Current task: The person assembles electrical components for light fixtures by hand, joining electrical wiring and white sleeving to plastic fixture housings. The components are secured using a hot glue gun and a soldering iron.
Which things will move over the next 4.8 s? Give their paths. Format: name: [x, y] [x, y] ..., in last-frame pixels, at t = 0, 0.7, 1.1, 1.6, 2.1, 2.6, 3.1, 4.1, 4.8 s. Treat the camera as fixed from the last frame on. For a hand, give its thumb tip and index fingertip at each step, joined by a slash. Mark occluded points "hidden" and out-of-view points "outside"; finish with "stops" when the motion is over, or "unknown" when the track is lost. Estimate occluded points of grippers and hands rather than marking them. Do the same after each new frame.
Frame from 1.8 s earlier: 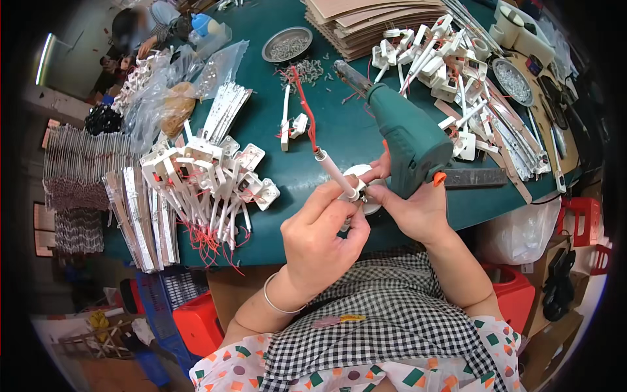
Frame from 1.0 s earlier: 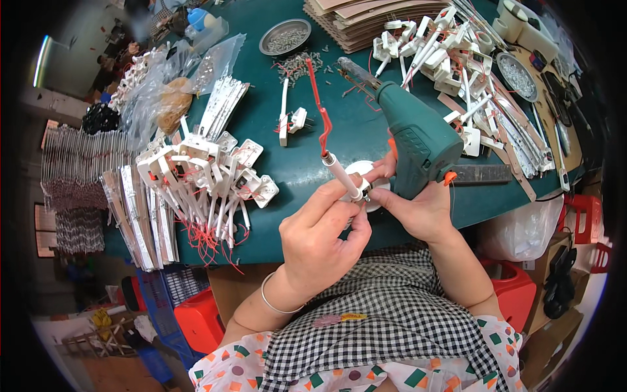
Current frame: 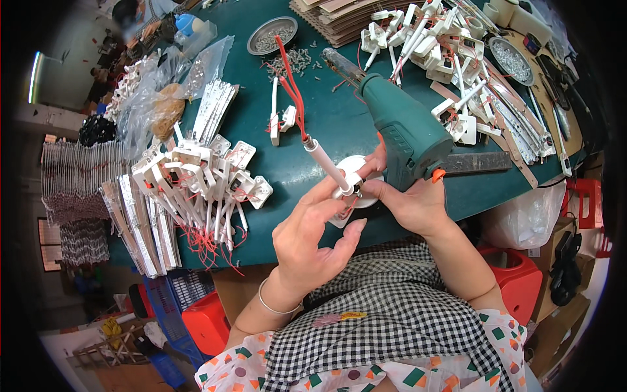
green soldering gun: [404, 124] [402, 124] [403, 125] [481, 167] [503, 238] [507, 233] [498, 233] [482, 236] [489, 233]
left hand: [359, 219]/[347, 204] [347, 210]/[340, 210] [351, 212]/[351, 209] [349, 212]/[346, 208] [352, 212]/[349, 207] [346, 204]/[343, 201] stops
right hand: [365, 185]/[367, 166] [361, 186]/[366, 154] [359, 184]/[360, 173] [442, 219]/[455, 168] [478, 288]/[481, 235] [475, 288]/[481, 234] [469, 288]/[474, 235] [452, 288]/[457, 237] [459, 286]/[460, 237]

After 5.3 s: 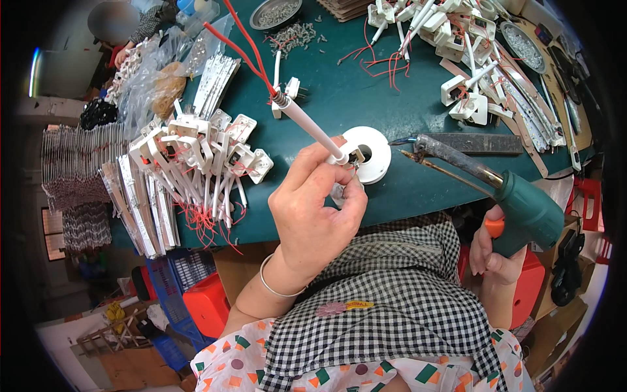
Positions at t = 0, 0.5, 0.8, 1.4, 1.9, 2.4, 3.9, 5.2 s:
green soldering gun: [522, 204] [515, 206] [557, 186] [585, 104] [487, 137] [446, 149] [519, 117] [534, 168]
white fixture housing with tube and red wires: [337, 154] [338, 153] [327, 151] [322, 156] [325, 142] [338, 165] [382, 196] hidden
left hand: [348, 179]/[344, 177] [350, 178]/[346, 176] [347, 180]/[347, 174] [340, 182]/[338, 179] [344, 175]/[339, 169] [350, 196]/[348, 189] [337, 220]/[336, 200] [305, 112]/[311, 85]
right hand: [491, 262]/[488, 206] [482, 265]/[481, 211] [530, 237]/[527, 180] [563, 110]/[566, 104] [421, 189]/[440, 144] [371, 205]/[381, 166] [432, 173]/[469, 111] [494, 185]/[521, 148]

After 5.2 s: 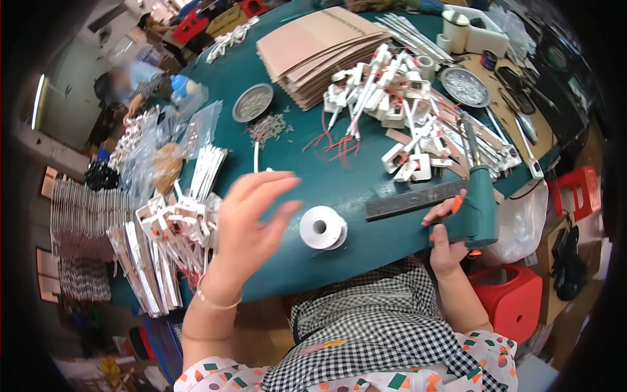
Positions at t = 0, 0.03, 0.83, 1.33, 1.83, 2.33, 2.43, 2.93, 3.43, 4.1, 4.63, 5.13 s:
left hand: [273, 202]/[274, 183] [303, 194]/[307, 175] [377, 206]/[389, 187] [301, 333]/[302, 328] [296, 317]/[297, 310] [305, 310]/[304, 301] [306, 309]/[304, 299] [305, 311]/[299, 297] [303, 327]/[289, 309] [308, 343]/[301, 318] [296, 340]/[295, 318] [284, 332]/[290, 319]
right hand: [440, 228]/[465, 188] [436, 228]/[463, 188] [430, 227]/[462, 192] [433, 221]/[464, 187] [427, 221]/[459, 191] [427, 220]/[457, 189] [427, 220]/[456, 190] [427, 218]/[450, 195] [426, 221]/[449, 201] [431, 220]/[460, 193] [423, 223]/[443, 201] [426, 221]/[449, 204]

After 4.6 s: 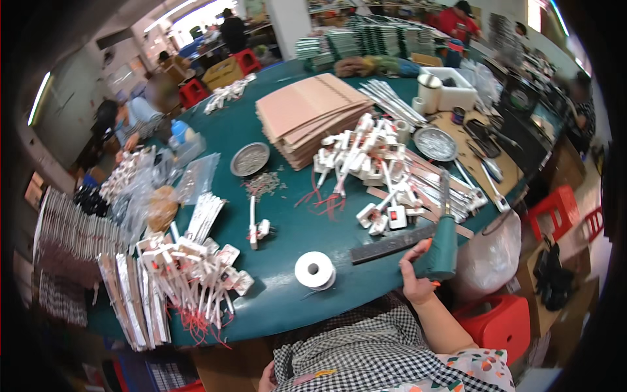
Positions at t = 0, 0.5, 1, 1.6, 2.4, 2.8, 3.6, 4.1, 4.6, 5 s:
green soldering gun: [442, 245] [444, 243] [465, 203] [394, 192] [473, 234] [458, 242] [428, 245] [388, 241] [383, 245] [397, 233]
white fixture housing with tube and red wires: [378, 208] [378, 208] [378, 208] [378, 208] [384, 264] [353, 280] [336, 275] [308, 273] [313, 279] [317, 284]
left hand: [286, 381]/[283, 362] [273, 374]/[279, 362] [285, 363]/[283, 362] [272, 349]/[265, 342] [381, 285]/[382, 240] [346, 288]/[352, 261] [332, 299]/[344, 280] [312, 293]/[314, 276] [317, 296]/[321, 284] [330, 305]/[314, 283]
right hand: [401, 264]/[418, 243] [405, 262]/[423, 245] [425, 227]/[445, 213] [382, 224]/[404, 192] [411, 273]/[449, 232] [388, 280]/[427, 234] [365, 271]/[381, 257] [341, 279]/[355, 259] [336, 296]/[345, 256] [334, 286]/[362, 233]

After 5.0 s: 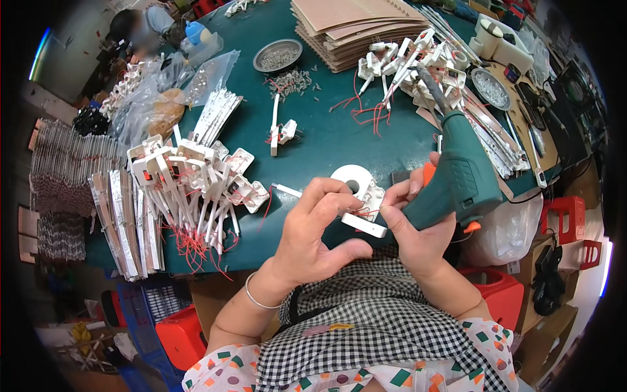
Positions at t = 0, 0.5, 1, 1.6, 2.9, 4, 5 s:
green soldering gun: [464, 165] [449, 173] [450, 187] [454, 188] [431, 184] [402, 161] [431, 183]
white fixture housing with tube and red wires: [347, 208] [348, 218] [352, 218] [352, 213] [336, 183] [346, 170] [347, 185]
left hand: [368, 239]/[354, 207] [362, 242]/[352, 215] [360, 229]/[361, 219] [353, 230]/[350, 227] [346, 201]/[349, 199] [365, 199]/[370, 189] [353, 202]/[354, 197]
right hand: [376, 215]/[421, 153] [372, 219]/[411, 160] [369, 228]/[407, 169] [372, 226]/[410, 172] [364, 203]/[387, 178] [364, 187]/[388, 162] [371, 210]/[400, 178]

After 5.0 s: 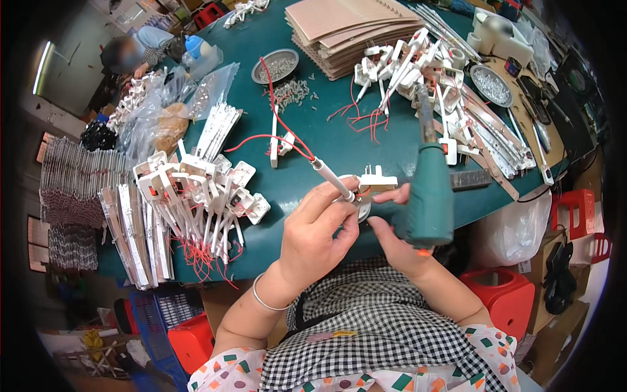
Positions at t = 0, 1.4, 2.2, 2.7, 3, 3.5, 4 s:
green soldering gun: [430, 191] [401, 198] [401, 190] [412, 183] [418, 172] [430, 178] [507, 229]
right hand: [370, 220]/[397, 188] [372, 233]/[401, 196] [365, 226]/[395, 186] [365, 219]/[394, 182] [364, 211]/[395, 176] [372, 214]/[396, 182] [486, 275]/[478, 225]

